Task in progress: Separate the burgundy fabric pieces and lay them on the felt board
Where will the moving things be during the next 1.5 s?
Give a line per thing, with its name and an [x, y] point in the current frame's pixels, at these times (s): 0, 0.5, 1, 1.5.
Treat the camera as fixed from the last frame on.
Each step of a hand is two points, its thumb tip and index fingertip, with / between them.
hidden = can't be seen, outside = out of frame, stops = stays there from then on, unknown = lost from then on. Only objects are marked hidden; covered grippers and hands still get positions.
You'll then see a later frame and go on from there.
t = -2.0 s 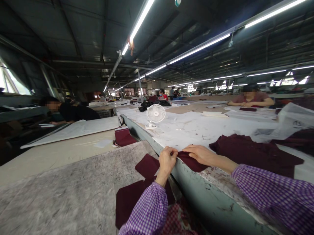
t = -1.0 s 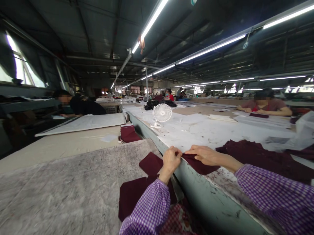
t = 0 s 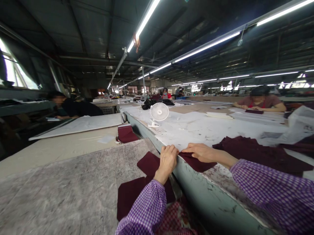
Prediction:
left hand: [178, 151]/[178, 153] [173, 154]/[175, 156] [171, 157]/[173, 153] [170, 156]/[172, 155]

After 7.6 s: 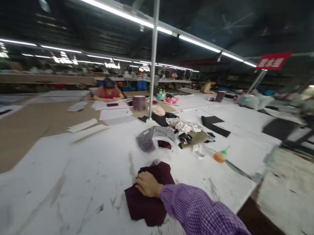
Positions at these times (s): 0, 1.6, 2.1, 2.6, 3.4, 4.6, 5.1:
pile of burgundy fabric pieces: [150, 195] hidden [149, 177] [155, 185] [158, 187] [159, 193] [159, 189]

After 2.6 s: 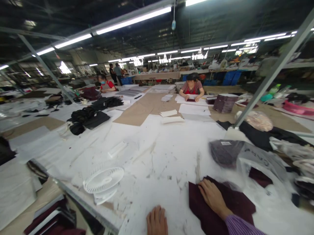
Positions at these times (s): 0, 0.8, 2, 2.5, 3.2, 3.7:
pile of burgundy fabric pieces: [220, 206] [224, 211] [225, 219] [225, 215] [225, 210] [227, 228]
left hand: [163, 217]/[164, 209] [213, 219]/[195, 200] [195, 211]/[191, 198] [209, 216]/[195, 194] [209, 218]/[197, 193] [204, 213]/[195, 194]
right hand: [199, 186]/[198, 185] [205, 187]/[201, 185] [226, 213]/[221, 211] [218, 205]/[212, 192] [220, 198]/[213, 179] [235, 221]/[222, 202]

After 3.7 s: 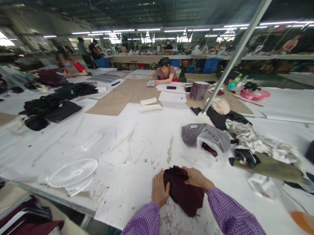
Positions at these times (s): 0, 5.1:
translucent printed plastic bag with fabric: [206, 140] [195, 135]
left hand: [167, 183]/[163, 170] [162, 187]/[159, 180]
right hand: [188, 183]/[182, 173] [217, 127]/[217, 136]

